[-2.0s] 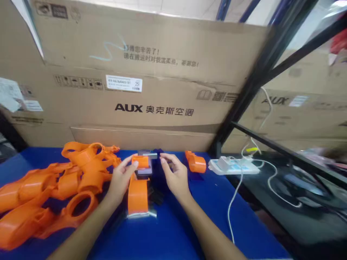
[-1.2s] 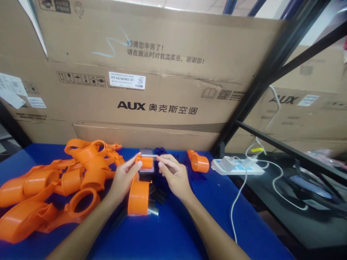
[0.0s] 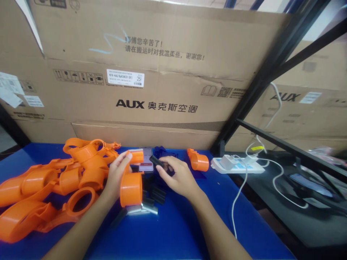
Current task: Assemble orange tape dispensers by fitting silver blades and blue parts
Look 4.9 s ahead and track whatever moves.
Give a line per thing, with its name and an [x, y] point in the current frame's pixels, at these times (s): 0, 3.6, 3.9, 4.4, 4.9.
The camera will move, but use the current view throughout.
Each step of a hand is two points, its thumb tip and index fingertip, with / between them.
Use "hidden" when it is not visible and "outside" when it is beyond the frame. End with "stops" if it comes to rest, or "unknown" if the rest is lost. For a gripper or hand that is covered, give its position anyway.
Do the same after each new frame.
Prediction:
orange tape dispenser body: [131, 182] [127, 189] stops
black blade guard strip: [158, 162] [136, 154] stops
right hand: [158, 168]/[157, 164] [160, 164]/[164, 163] [152, 166]/[157, 165] [153, 165]/[158, 168] [157, 164]/[159, 169]

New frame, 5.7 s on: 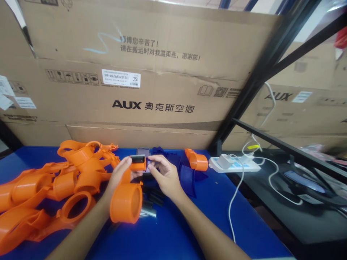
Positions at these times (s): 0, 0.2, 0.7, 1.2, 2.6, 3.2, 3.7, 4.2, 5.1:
orange tape dispenser body: [127, 195] [125, 197] [124, 196] [137, 196] [136, 198] [137, 200] [139, 209] [140, 207] [134, 194]
black blade guard strip: [138, 159] [138, 159] [137, 159] [139, 161] [135, 163] [135, 163] [143, 169] hidden hidden
small blue plastic piece: [149, 162] [149, 163] [150, 165] [153, 165] [144, 164] [143, 164] [150, 174] [145, 171] hidden
left hand: [133, 158]/[136, 160] [131, 158]/[138, 161] [132, 157]/[139, 161] [140, 162]/[138, 162] [141, 165]/[138, 154] [141, 167]/[139, 155] [149, 175]/[141, 156] [151, 173]/[153, 165] [131, 158]/[141, 160]
right hand: [149, 165]/[148, 159] [151, 164]/[150, 159] [151, 168]/[151, 166] [155, 165]/[155, 166] [150, 173]/[144, 159] [150, 174]/[144, 159] [152, 166]/[146, 160] [146, 169]/[148, 166] [178, 156]/[177, 152]

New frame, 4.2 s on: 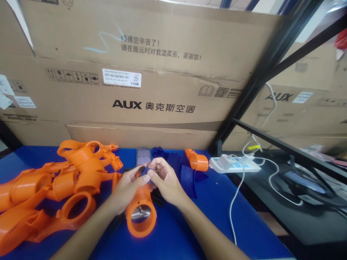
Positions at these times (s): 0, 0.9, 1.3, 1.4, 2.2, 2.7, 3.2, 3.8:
orange tape dispenser body: [141, 208] [134, 195] [141, 202] [141, 204] [141, 197] [148, 177] [148, 173] [138, 165]
translucent blue cover: hidden [175, 169] [160, 177] [157, 179] [152, 171] [155, 165] [154, 164] [148, 174]
left hand: [151, 173]/[153, 165] [131, 158]/[141, 160] [137, 162]/[147, 161] [138, 163]/[148, 160] [130, 158]/[146, 158] [137, 165]/[133, 155] [137, 166]/[132, 150] [141, 167]/[131, 156]
right hand: [147, 170]/[149, 166] [179, 156]/[178, 152] [167, 158]/[164, 157] [160, 162]/[159, 158] [148, 173]/[145, 158] [153, 171]/[149, 159] [153, 172]/[151, 153] [149, 180]/[147, 161]

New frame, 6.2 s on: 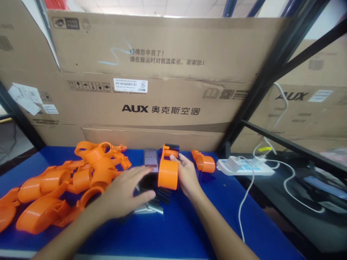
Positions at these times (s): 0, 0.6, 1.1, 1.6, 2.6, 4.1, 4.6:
orange tape dispenser body: [168, 170] [164, 169] [161, 169] [152, 172] [120, 162] [121, 159] [121, 159]
black blade guard strip: [172, 147] [170, 147] [168, 148] [160, 151] hidden hidden hidden
orange tape dispenser body: [97, 155] [98, 152] [103, 158] [108, 166] [98, 159] [158, 175] [160, 183]
left hand: [147, 190]/[151, 167] [118, 167]/[119, 163] unknown
right hand: [171, 155]/[169, 152] [170, 156]/[168, 153] [168, 157]/[166, 154] [161, 161]/[159, 158] [131, 162]/[129, 159] [164, 150]/[162, 146] [167, 151]/[157, 147]

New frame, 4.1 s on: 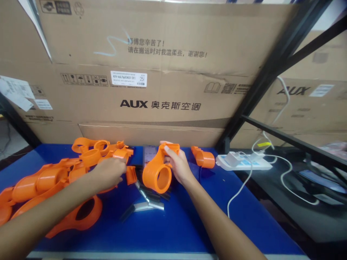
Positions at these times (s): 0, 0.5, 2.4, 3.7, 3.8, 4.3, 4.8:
orange tape dispenser body: [159, 172] [161, 180] hidden [136, 169] [137, 169] [137, 168] [144, 176]
silver blade: hidden hidden hidden [144, 196] [145, 196] [145, 196] [166, 154]
left hand: [120, 177]/[123, 176] [160, 157]/[164, 155] unknown
right hand: [165, 146]/[161, 142] [167, 147]/[157, 143] [141, 198]/[142, 192] [155, 205]/[155, 205] [160, 206]/[161, 205] [164, 204]/[164, 207] [168, 154]/[166, 152]

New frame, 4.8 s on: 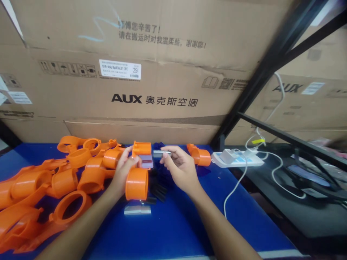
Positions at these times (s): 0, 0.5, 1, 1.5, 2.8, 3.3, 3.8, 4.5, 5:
orange tape dispenser body: [137, 177] [139, 188] [141, 187] [136, 186] [138, 188] [135, 182] [132, 177] [147, 189] [137, 191]
silver blade: [162, 153] [163, 150] [162, 150] [161, 151] [151, 151] [144, 148] [138, 145] hidden hidden
black blade guard strip: hidden hidden hidden hidden hidden hidden [153, 180] [154, 156] [144, 156]
left hand: [139, 156]/[138, 150] [143, 157]/[142, 156] [142, 156]/[142, 156] [140, 155]/[138, 159] [143, 157]/[140, 161] unknown
right hand: [164, 154]/[162, 151] [165, 151]/[164, 147] [163, 152]/[163, 150] [163, 154]/[161, 151] [160, 155]/[159, 157] [154, 164]/[152, 166] [150, 181]/[154, 181] [159, 161]/[156, 155] [153, 167]/[149, 155]

